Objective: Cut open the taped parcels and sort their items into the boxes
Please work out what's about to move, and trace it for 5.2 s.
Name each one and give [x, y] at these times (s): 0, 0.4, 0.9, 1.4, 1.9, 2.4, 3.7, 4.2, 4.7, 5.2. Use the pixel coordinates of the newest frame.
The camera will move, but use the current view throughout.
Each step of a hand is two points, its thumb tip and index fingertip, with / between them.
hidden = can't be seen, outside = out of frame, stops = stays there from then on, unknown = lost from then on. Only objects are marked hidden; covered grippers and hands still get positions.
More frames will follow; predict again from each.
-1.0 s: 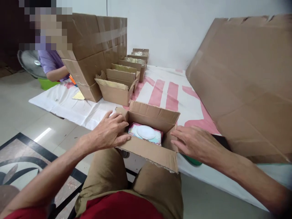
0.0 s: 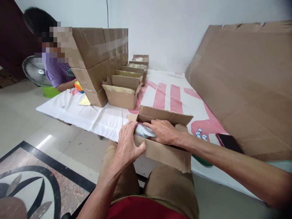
small taped cardboard box: [161, 137] [161, 136] [161, 136] [161, 136] [161, 136] [161, 136] [161, 136] [165, 133] [163, 135] [164, 139]
pack of wet wipes: [146, 131] [179, 124] [218, 133] [272, 12] [117, 76] [113, 107] [119, 106] stops
left hand: [141, 141]/[138, 123] [148, 136]/[142, 112] [188, 137]/[163, 98] [203, 10]/outside [101, 82]/[98, 61] [104, 109]/[106, 101] [134, 145]/[130, 118] [141, 131]/[137, 115] [140, 129]/[136, 116] [141, 129]/[138, 117]
right hand: [148, 136]/[142, 124] [180, 125]/[170, 102] [222, 147]/[221, 87] outside [137, 89]/[140, 58] [119, 109]/[120, 102] [202, 143]/[193, 135] [199, 156]/[194, 138] [188, 143]/[183, 135] [188, 127]/[182, 126]

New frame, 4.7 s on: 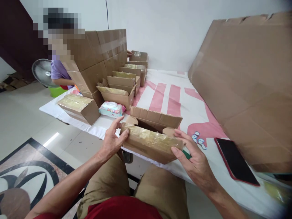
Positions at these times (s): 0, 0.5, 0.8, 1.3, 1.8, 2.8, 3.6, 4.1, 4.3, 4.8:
small taped cardboard box: [151, 137] [151, 141] [152, 140] [112, 125] [109, 120] [104, 116] [116, 102] [119, 98] stops
left hand: [127, 130]/[124, 118] [128, 130]/[126, 119] [126, 131]/[124, 122] [89, 119]/[94, 116] [88, 113]/[87, 106] [110, 129]/[96, 120] [122, 112]/[110, 104] [124, 108]/[114, 100] [123, 110]/[114, 101] [83, 108]/[70, 98]
right hand: [173, 147]/[171, 138] [173, 130]/[169, 129] [171, 150]/[169, 135] [126, 131]/[127, 118] [120, 125]/[123, 113] [126, 118]/[129, 109] [133, 123]/[131, 120] stops

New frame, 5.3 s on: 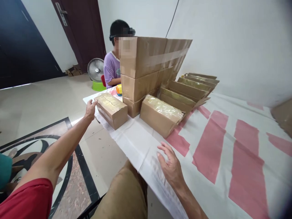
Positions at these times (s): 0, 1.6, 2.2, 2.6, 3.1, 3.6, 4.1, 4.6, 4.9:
small taped cardboard box: [111, 110] [217, 212] [212, 207] [211, 206] [202, 201] [207, 205] [212, 211] [210, 212] [209, 211]
left hand: [97, 100]/[94, 99] [181, 179]/[182, 167] [173, 173]/[180, 164] [170, 173]/[180, 163] [169, 173]/[180, 164] [170, 174]/[179, 163] [173, 178]/[179, 165] stops
right hand: [159, 152]/[156, 147] outside outside unknown

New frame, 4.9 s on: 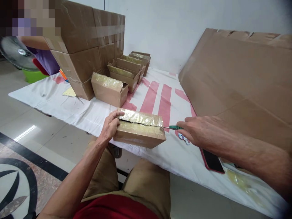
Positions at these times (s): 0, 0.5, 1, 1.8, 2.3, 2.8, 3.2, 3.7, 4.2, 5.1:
green utility knife: [166, 135] [172, 146] hidden hidden [175, 148] stops
red snack packet: hidden hidden hidden hidden [139, 129] [139, 129] [139, 129] [132, 125] [149, 106] [96, 117]
left hand: [119, 122]/[124, 115] [114, 124]/[112, 116] [117, 128]/[116, 120] [117, 128]/[114, 119] [118, 125]/[115, 128] [114, 126]/[112, 129] [114, 126]/[113, 128] [116, 125]/[114, 127] [113, 129]/[114, 126] [85, 127]/[86, 111]

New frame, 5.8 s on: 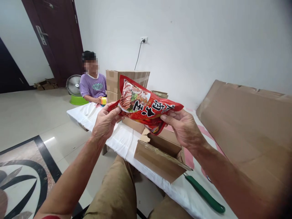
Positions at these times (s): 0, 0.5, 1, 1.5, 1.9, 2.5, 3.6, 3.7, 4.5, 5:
red snack packet: [144, 106] [127, 111] [129, 123] [132, 124] [131, 125] [133, 124] [139, 123] stops
left hand: [123, 107]/[117, 103] [113, 111]/[111, 110] [121, 124]/[120, 124] [122, 125]/[124, 125] [124, 128]/[122, 119] [134, 132]/[131, 122] [137, 129]/[138, 122] [137, 128]/[139, 122] [140, 128]/[141, 120] [132, 139]/[134, 133]
right hand: [159, 115]/[161, 107] [138, 110]/[138, 109] [142, 123]/[141, 124] [139, 122]/[140, 122] [180, 129]/[179, 133] [206, 189]/[203, 186] unknown

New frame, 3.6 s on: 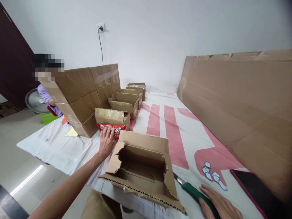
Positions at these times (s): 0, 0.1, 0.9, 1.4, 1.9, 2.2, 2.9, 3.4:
small taped cardboard box: [141, 169] [141, 169] [141, 169] [141, 169] [155, 165] [256, 186] [164, 186] [158, 171]
red snack packet: [113, 130] [114, 129] [116, 127] [111, 130] [111, 130] [111, 130] [111, 130] [111, 145]
left hand: [114, 138]/[114, 129] [114, 136]/[116, 128] [117, 135]/[117, 125] [104, 159]/[107, 147] [124, 189]/[123, 155] [157, 208]/[145, 147] [126, 203]/[127, 165] [102, 161]/[109, 147]

